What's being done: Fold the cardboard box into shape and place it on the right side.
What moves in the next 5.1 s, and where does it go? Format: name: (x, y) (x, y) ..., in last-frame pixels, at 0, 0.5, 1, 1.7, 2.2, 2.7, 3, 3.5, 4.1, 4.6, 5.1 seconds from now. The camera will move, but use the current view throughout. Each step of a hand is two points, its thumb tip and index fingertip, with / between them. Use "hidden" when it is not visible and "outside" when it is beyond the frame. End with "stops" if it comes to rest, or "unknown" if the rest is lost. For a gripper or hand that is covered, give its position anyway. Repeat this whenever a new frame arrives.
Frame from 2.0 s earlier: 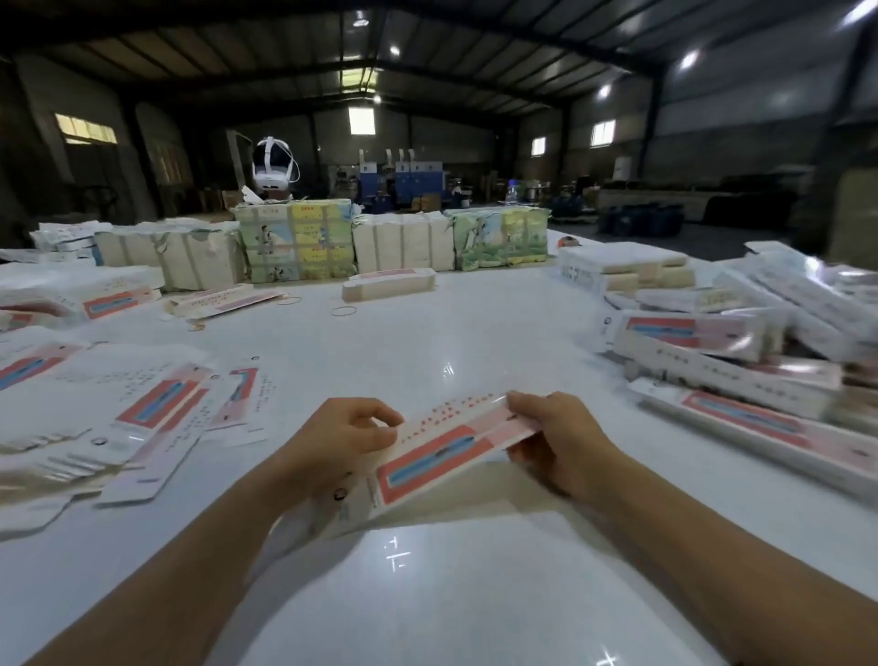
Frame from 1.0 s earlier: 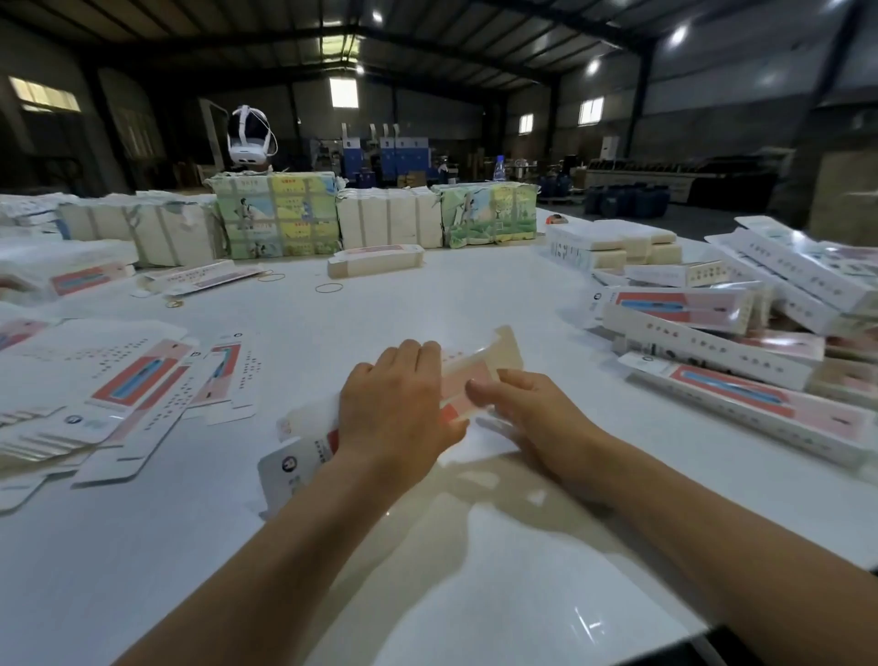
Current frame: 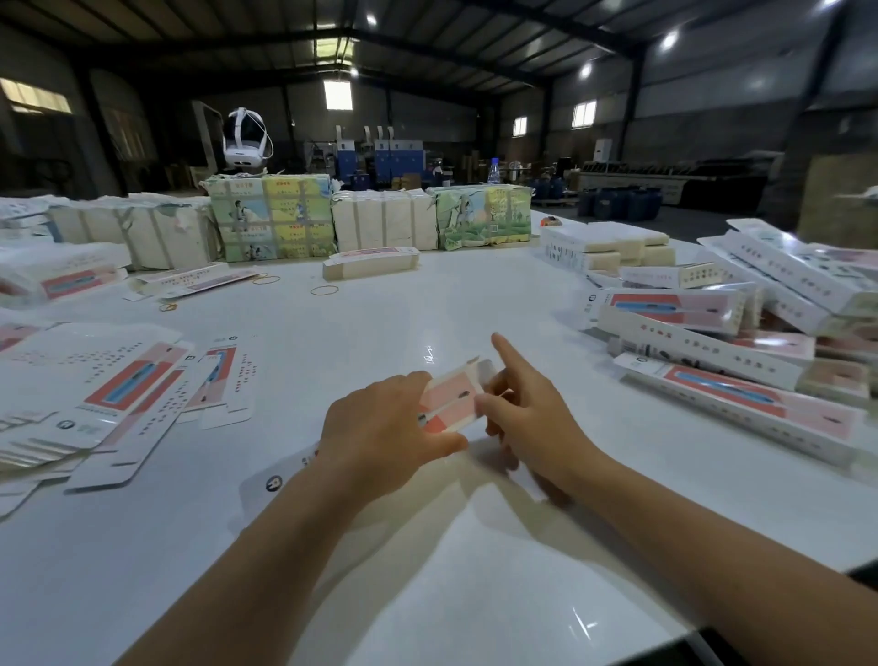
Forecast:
white and pink toothbrush carton: (377, 437) (382, 439) (397, 434) (384, 423) (383, 424) (382, 428) (376, 433) (338, 438) (727, 230) (760, 264) (760, 264)
left hand: (469, 426)/(434, 385) (471, 418)/(432, 377) (475, 413)/(435, 373) (471, 419)/(432, 350) (462, 431)/(427, 362) (469, 432)/(424, 367) (462, 422)/(418, 370) (460, 431)/(432, 363) (450, 434)/(433, 415) (458, 431)/(464, 422) (380, 381)/(379, 384)
right hand: (475, 393)/(483, 333) (474, 389)/(449, 383) (486, 389)/(478, 365) (489, 370)/(484, 347) (493, 365)/(482, 349) (496, 366)/(466, 350) (479, 392)/(456, 363) (455, 434)/(427, 345) (759, 257)/(761, 244) (624, 273)/(612, 258) (481, 414)/(466, 410)

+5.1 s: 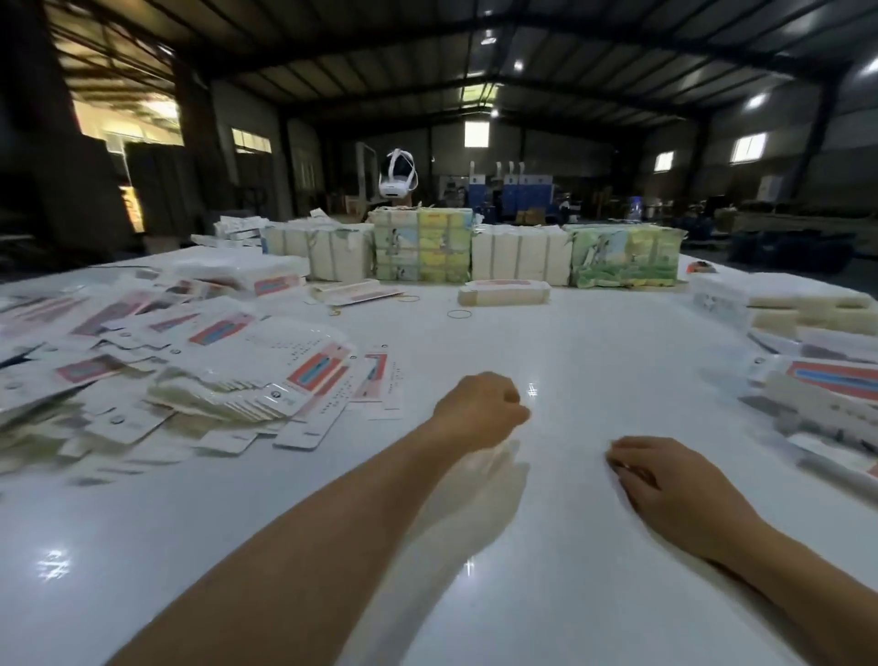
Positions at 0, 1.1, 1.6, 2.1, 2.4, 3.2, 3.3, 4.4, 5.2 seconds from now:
white and pink toothbrush carton: (268, 360) (334, 358) (578, 453) (543, 454) (549, 452) (535, 457) (544, 451) (542, 459) (553, 455)
left hand: (519, 407)/(516, 409) (332, 344)/(323, 334) (523, 426)/(539, 411) (616, 493)/(571, 381) (630, 469)/(575, 377) (613, 444)/(568, 404) (611, 464)/(573, 396) (607, 485)/(567, 424) (604, 474)/(567, 409)
right hand: (619, 460)/(600, 453) (612, 458)/(594, 449) (665, 432)/(641, 419) (632, 430)/(622, 414) (642, 418)/(645, 374) (602, 462)/(585, 442) (607, 456)/(597, 445) (642, 425)/(622, 408) (642, 423)/(632, 421)

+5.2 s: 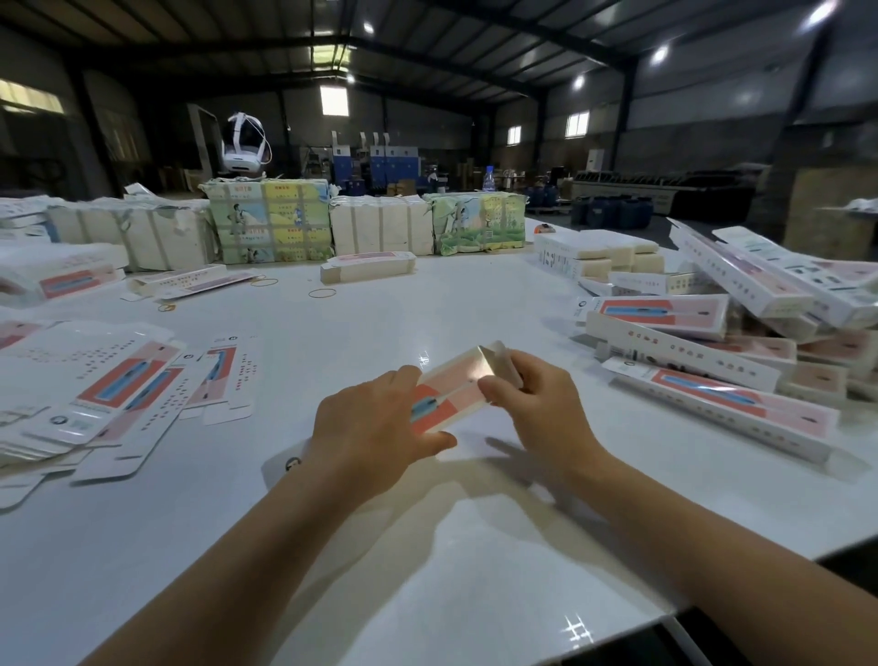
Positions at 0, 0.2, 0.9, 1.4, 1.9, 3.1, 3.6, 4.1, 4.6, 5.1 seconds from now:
white and pink toothbrush carton: (395, 422) (386, 415) (348, 396) (364, 393) (360, 408) (639, 175) (823, 247) hidden hidden hidden
left hand: (459, 428)/(422, 373) (465, 414)/(424, 353) (425, 412)/(402, 342) (435, 400)/(407, 331) (444, 403)/(407, 344) (430, 412)/(398, 389) (426, 429)/(430, 392) (412, 418)/(417, 428) (171, 370)/(84, 345) (100, 373)/(31, 352)
right hand: (487, 374)/(477, 374) (482, 369)/(472, 338) (444, 373)/(445, 336) (460, 361)/(460, 320) (474, 373)/(464, 321) (647, 246)/(663, 232) (838, 268)/(866, 259) (444, 377)/(428, 375) (432, 422)/(414, 411) (434, 422)/(414, 414)

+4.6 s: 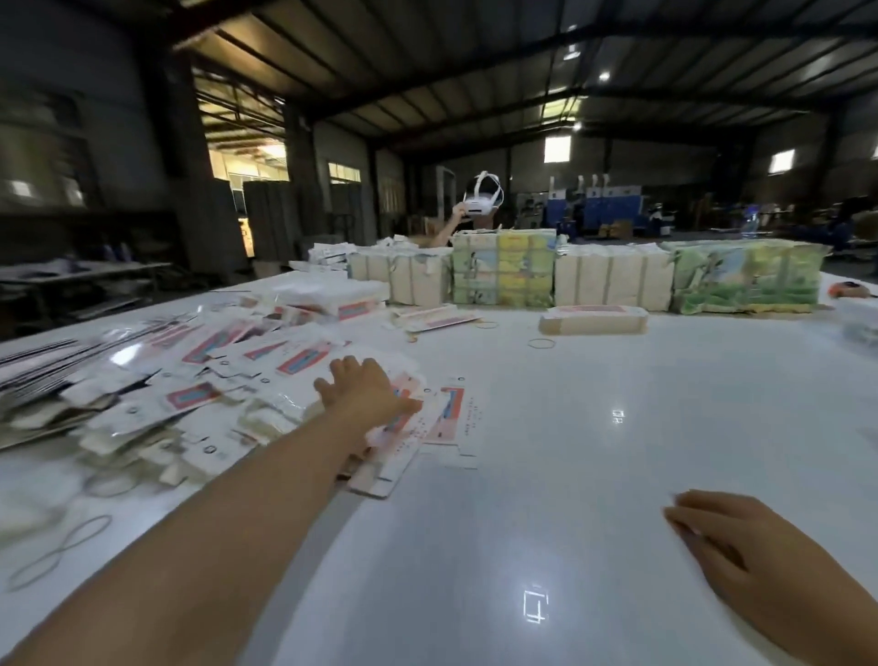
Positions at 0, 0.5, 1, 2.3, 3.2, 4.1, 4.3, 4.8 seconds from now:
white and pink toothbrush carton: (343, 389) (351, 389) (551, 431) (601, 506) (601, 486) (612, 505) (629, 491) (595, 513)
left hand: (419, 405)/(366, 370) (370, 394)/(334, 368) (524, 392)/(537, 395) (690, 566)/(625, 444) (704, 514)/(637, 416) (707, 535)/(663, 438) (717, 520)/(657, 417) (704, 524)/(663, 436)
right hand: (685, 545)/(659, 520) (689, 547)/(660, 526) (689, 513)/(662, 505) (716, 475)/(697, 470) (739, 493)/(723, 440) (728, 494)/(706, 449) (740, 467)/(844, 389) (700, 506)/(709, 433)

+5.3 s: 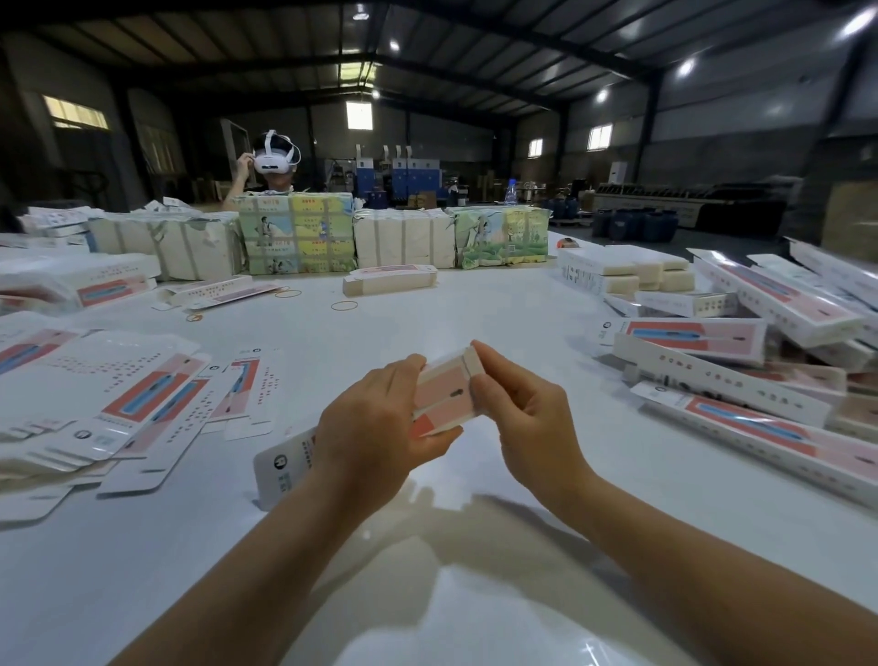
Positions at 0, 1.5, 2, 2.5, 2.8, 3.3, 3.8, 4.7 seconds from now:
white and pink toothbrush carton: (370, 426) (413, 390) (624, 331) (819, 276) stops
white and pink toothbrush carton: hidden hidden hidden hidden (94, 388) (94, 388) (94, 390) (430, 428)
left hand: (450, 436)/(415, 368) (383, 434)/(371, 363) unknown
right hand: (476, 370)/(465, 336) (471, 418)/(448, 361) unknown

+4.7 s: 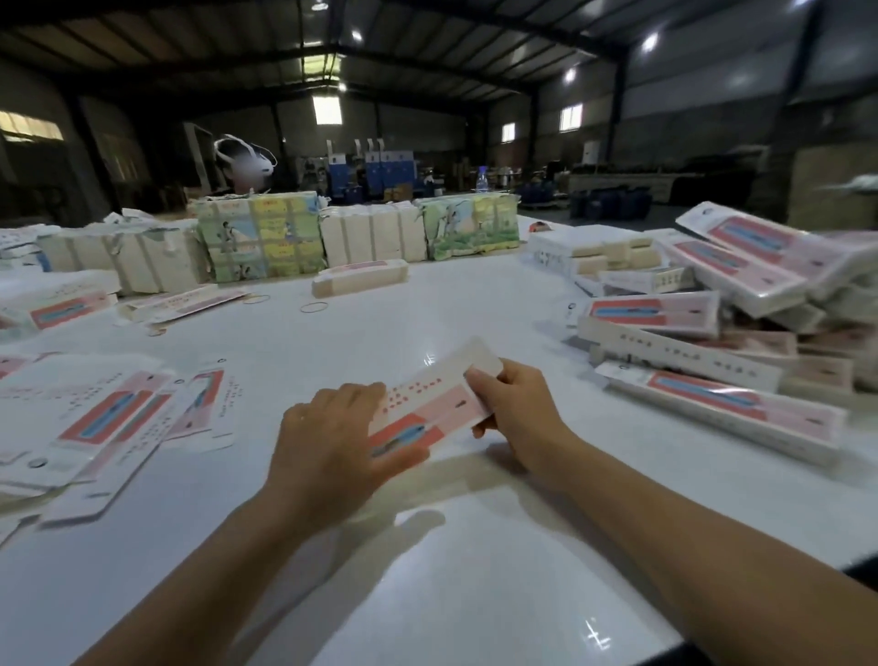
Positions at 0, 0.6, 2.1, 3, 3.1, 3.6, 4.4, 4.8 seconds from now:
white and pink toothbrush carton: (391, 426) (367, 417) (368, 390) (357, 430) (357, 432) (368, 428) (348, 426) (351, 428)
left hand: (428, 444)/(389, 384) (444, 414)/(377, 342) (427, 409)/(378, 339) (432, 435)/(395, 369) (435, 436)/(395, 373) (437, 432)/(402, 367) (422, 415)/(389, 360) (419, 435)/(386, 378)
right hand: (469, 369)/(458, 387) (444, 375)/(445, 343) (457, 368)/(457, 323) (462, 390)/(434, 364) (461, 392)/(428, 371) (441, 387)/(449, 349) (443, 365)/(429, 349) (464, 374)/(437, 337)

